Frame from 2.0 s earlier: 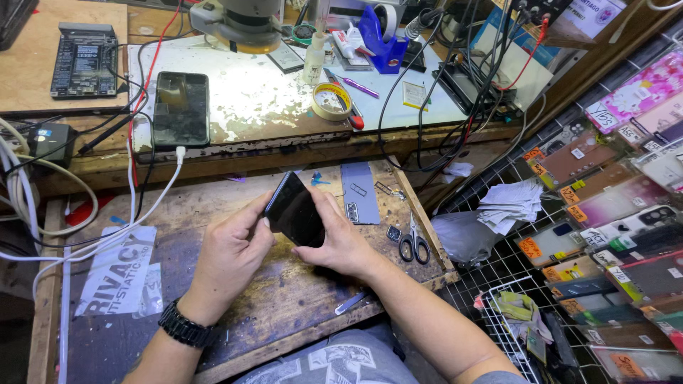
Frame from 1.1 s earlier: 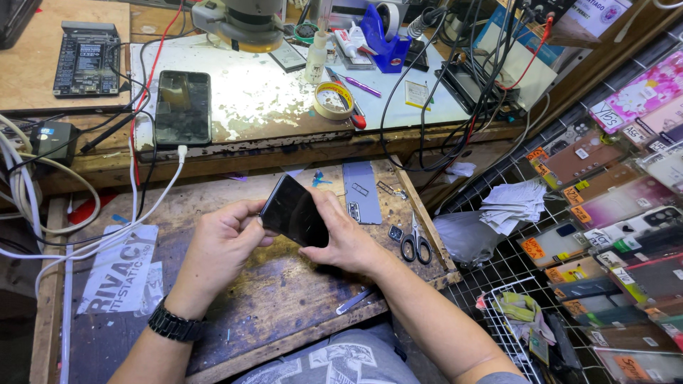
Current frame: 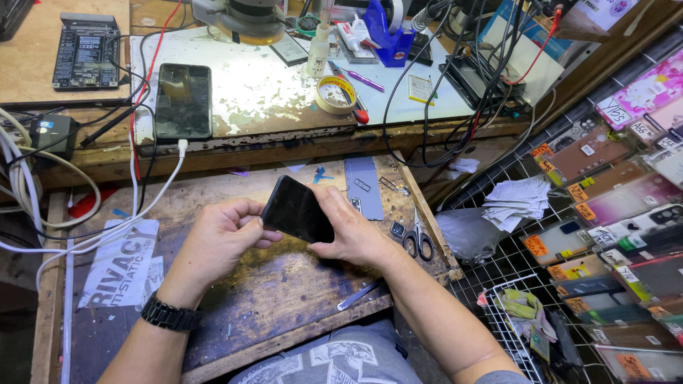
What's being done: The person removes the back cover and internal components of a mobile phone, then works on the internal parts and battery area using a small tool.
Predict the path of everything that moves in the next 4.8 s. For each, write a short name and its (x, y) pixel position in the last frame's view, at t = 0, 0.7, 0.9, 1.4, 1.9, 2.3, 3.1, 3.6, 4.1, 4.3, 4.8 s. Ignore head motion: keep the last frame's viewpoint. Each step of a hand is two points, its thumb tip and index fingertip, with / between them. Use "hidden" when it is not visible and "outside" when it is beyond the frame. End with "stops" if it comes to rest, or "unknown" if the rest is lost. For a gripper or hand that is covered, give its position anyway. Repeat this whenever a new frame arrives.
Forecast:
black smartphone body: (299, 211) (297, 212) (299, 211) (307, 217) (300, 224) (296, 224) (277, 205) (282, 215) (278, 208) (281, 203) (296, 199)
dark blue phone back cover: hidden hidden hidden (304, 217) (294, 224) (292, 224) (275, 209) (280, 219) (274, 215) (276, 209) (269, 213)
left hand: (263, 221)/(277, 214) (260, 223)/(274, 219) (264, 219)/(277, 216) (307, 240)/(296, 191) (311, 243)/(283, 182) (313, 242)/(279, 176) (299, 225)/(245, 177) (302, 230)/(252, 190) (301, 228)/(245, 177) (301, 231)/(250, 171) (297, 229)/(257, 166)
right hand: (311, 250)/(305, 185) (312, 249)/(306, 185) (311, 249)/(303, 185) (311, 252)/(299, 189) (306, 257)/(284, 200) (304, 263)/(284, 202) (311, 219)/(310, 196) (299, 223)/(318, 216) (300, 227)/(307, 218) (312, 210)/(310, 206) (327, 176)/(323, 162)

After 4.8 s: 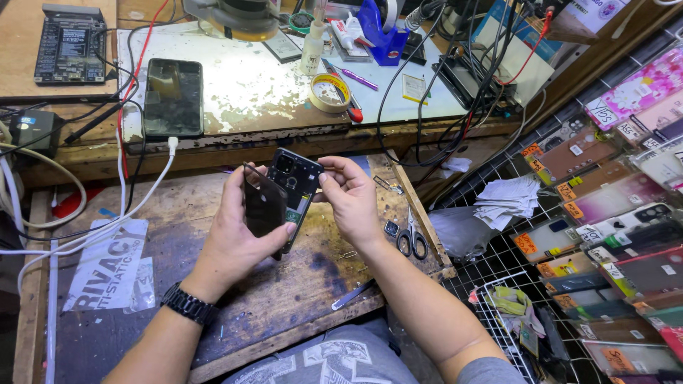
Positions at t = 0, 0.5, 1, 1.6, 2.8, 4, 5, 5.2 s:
black smartphone body: (290, 196) (290, 202) (296, 197) (321, 178) (289, 208) (287, 228) stops
dark blue phone back cover: (264, 210) (262, 206) (250, 202) (252, 207) (275, 213) stops
left hand: (292, 227)/(251, 162) (277, 213)/(250, 164) (267, 208)/(234, 160) (235, 189)/(261, 182) (265, 215)/(272, 193) (284, 228)/(288, 215) (291, 224)/(287, 217) (293, 229)/(290, 221)
right hand: (321, 173)/(317, 159) (309, 185)/(303, 170) (319, 182)/(313, 170) (348, 165)/(343, 158) (324, 206)/(319, 190) (314, 222)/(304, 210) (299, 225)/(298, 215) (301, 227)/(299, 216)

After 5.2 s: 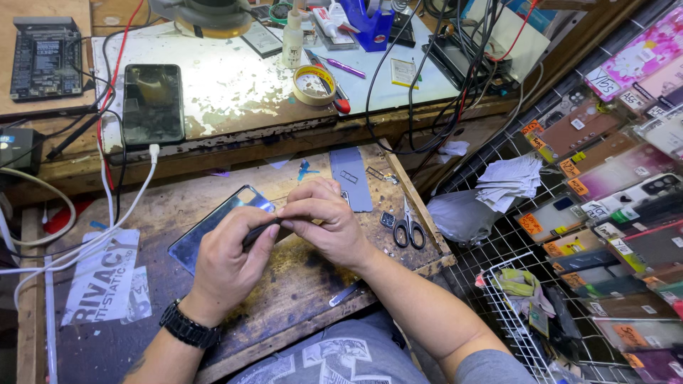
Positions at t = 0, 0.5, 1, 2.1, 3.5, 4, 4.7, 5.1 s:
black smartphone body: (269, 229) (273, 219) (278, 215) (288, 221) (286, 239) (285, 229) stops
left hand: (276, 231)/(271, 223) (264, 228)/(258, 217) (270, 229)/(268, 214) (283, 237)/(286, 214) (278, 230)/(292, 218) (275, 229)/(292, 218) (270, 224)/(300, 227) (263, 218)/(294, 213)
right hand: (285, 228)/(281, 217) (307, 210)/(304, 198) (312, 208)/(309, 193) (301, 222)/(299, 213) (311, 211)/(306, 186) (300, 215)/(298, 168) (291, 225)/(302, 159) (312, 194)/(311, 158)

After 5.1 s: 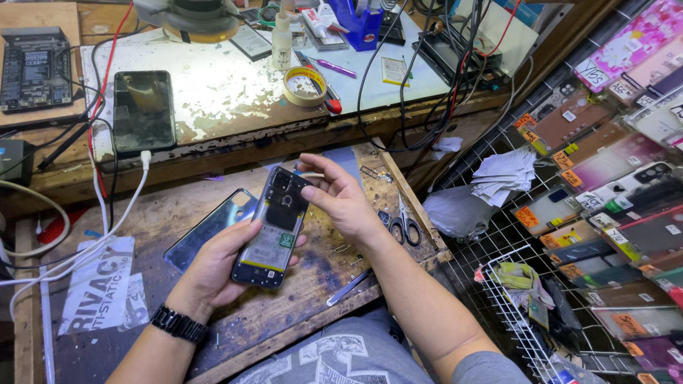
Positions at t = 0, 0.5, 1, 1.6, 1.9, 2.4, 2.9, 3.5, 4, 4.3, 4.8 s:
black smartphone body: (272, 227) (277, 258) (280, 263) (284, 269) (271, 268) stops
dark blue phone back cover: (213, 230) (213, 230) (213, 230) (213, 230) (213, 230) (239, 220) (226, 214) (226, 214) (226, 214) (226, 214) (216, 215)
small silver screwdriver: (320, 78) (320, 78) (320, 78) (320, 78) (320, 78) (320, 78) (320, 78) (324, 114) (328, 146) (330, 165) (304, 204)
left hand: (255, 218)/(287, 212) (276, 251)/(287, 234) (279, 291)/(273, 237) (276, 293)/(279, 238) (262, 272)/(255, 228) (239, 241)/(234, 207) (230, 259)/(220, 222) (230, 255)/(217, 220) (269, 282)/(261, 222) (274, 285)/(269, 226) (230, 247)/(212, 213)
right hand: (304, 193)/(303, 157) (336, 182)/(333, 164) (388, 231)/(383, 221) (342, 258)/(341, 249) (359, 242)/(358, 235) (335, 237)/(333, 227) (338, 91)/(338, 86) (337, 74)/(338, 71) (349, 51)/(361, 56) (327, 166)/(334, 138) (304, 213)/(304, 180)

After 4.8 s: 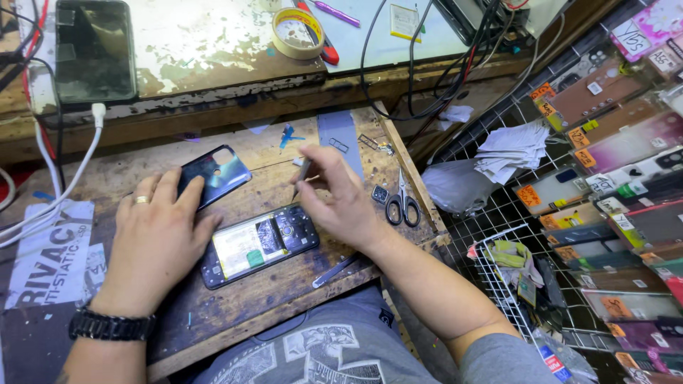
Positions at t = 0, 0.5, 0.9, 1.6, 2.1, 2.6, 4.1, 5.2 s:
dark blue phone back cover: (197, 186) (215, 190) (210, 198) (216, 201) (233, 179) (237, 187) stops
small silver screwdriver: (302, 176) (316, 165) (316, 168) (316, 168) (320, 161) (313, 169) (290, 187) (291, 187)
left hand: (217, 220)/(195, 181) (204, 213)/(187, 178) (212, 218)/(180, 179) (212, 231)/(178, 190) (209, 191)/(192, 180) (261, 242)/(245, 194) (259, 238)/(253, 204) (266, 207)/(263, 200)
right hand: (301, 185)/(303, 148) (315, 172)/(322, 132) (314, 174)/(318, 132) (312, 172)/(317, 134) (317, 168)/(323, 129) (313, 178)/(316, 138) (292, 193)/(280, 166) (299, 194)/(285, 161)

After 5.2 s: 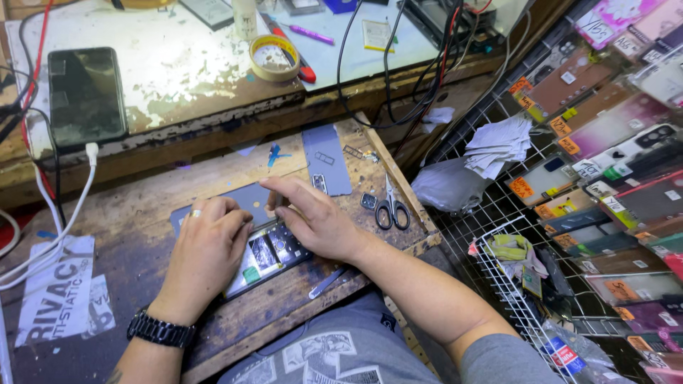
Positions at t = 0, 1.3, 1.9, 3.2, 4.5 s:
small silver screwdriver: (272, 205) (256, 224) hidden (254, 219) (265, 220)
left hand: (251, 227)/(248, 220) (249, 237)/(244, 225) (256, 242)/(251, 228) (256, 245)/(247, 236) (266, 236)/(259, 227)
right hand: (281, 211)/(262, 180) (261, 230)/(246, 210) (257, 223)/(243, 204) (266, 222)/(242, 201) (272, 230)/(260, 196)

